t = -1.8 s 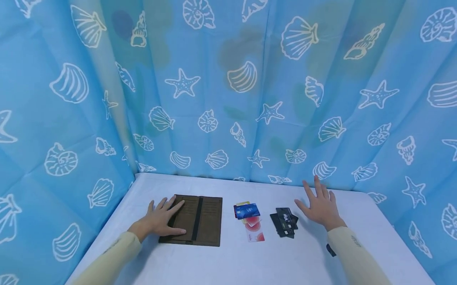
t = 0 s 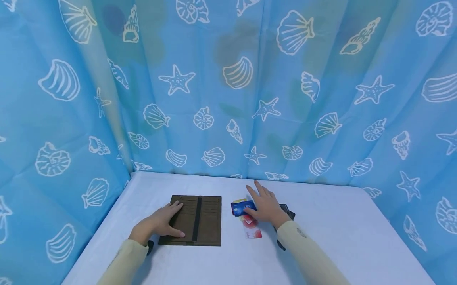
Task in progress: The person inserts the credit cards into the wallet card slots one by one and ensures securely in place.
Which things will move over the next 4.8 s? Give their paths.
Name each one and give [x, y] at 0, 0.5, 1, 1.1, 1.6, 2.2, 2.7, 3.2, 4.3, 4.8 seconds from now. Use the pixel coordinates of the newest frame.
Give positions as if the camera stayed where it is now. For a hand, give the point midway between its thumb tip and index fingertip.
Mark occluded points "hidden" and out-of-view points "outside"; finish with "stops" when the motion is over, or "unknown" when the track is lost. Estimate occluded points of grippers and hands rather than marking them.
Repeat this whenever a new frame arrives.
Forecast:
blue credit card: [244, 208] [244, 208] [244, 208] [244, 208] [245, 208] [245, 207] [242, 204] [227, 201] [208, 202] [197, 201]
right hand: [248, 196] [242, 201] [243, 205] [243, 205] [243, 204] [243, 199] [242, 194] [230, 188] [214, 191] [205, 190]

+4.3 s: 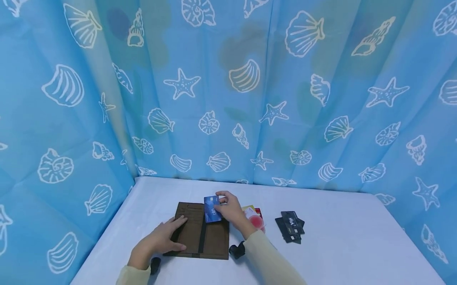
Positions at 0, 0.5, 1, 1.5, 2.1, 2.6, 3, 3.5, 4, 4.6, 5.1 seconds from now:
blue credit card: [213, 209] [202, 208] [198, 210] [197, 211] [196, 212] [196, 211] [196, 212] stops
right hand: [219, 197] [210, 196] [205, 198] [204, 200] [205, 202] [206, 203] [204, 203] [203, 204] [204, 203] [203, 206] [203, 207]

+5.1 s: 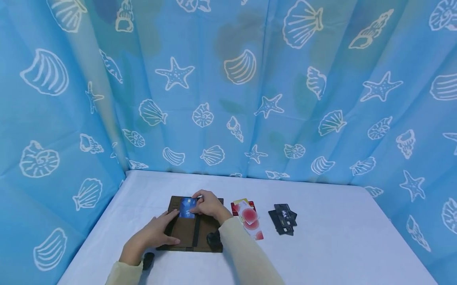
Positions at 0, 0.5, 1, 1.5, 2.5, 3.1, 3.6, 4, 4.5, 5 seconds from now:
right hand: [197, 201] [197, 203] [196, 205] [195, 207] [194, 209] stops

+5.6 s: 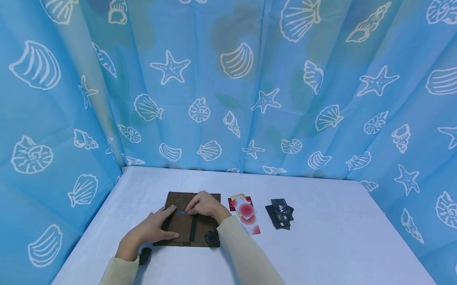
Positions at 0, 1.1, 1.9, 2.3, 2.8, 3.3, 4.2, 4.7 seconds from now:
right hand: [193, 209] [186, 195] [203, 190] [215, 188] [223, 189] [233, 192] [242, 197] [243, 201]

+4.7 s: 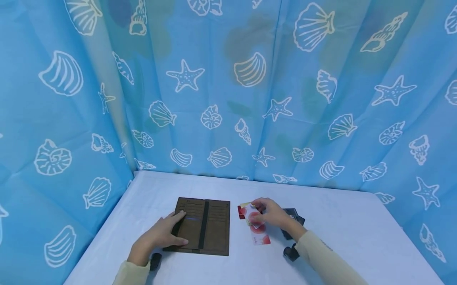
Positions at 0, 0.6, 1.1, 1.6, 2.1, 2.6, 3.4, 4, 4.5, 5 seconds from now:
white card with red circles: [254, 216] [252, 215] [249, 213] [250, 211] [254, 204] [252, 203] [252, 200] [250, 198] [244, 196] [242, 196]
yellow credit card: [246, 204] [246, 204] [248, 205] [248, 204] [246, 215] stops
right hand: [253, 209] [253, 211] [254, 213] [254, 214] [258, 205] [257, 202] [255, 192] [253, 187] [250, 185] [247, 184]

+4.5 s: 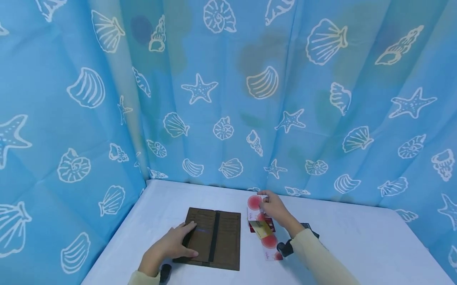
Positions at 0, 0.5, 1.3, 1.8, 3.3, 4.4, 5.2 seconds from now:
white card with red circles: [256, 207] [253, 207] [246, 206] [242, 203] [230, 207] [216, 206] [208, 212]
right hand: [261, 196] [258, 195] [250, 194] [248, 193] [235, 196] [221, 195] [213, 201]

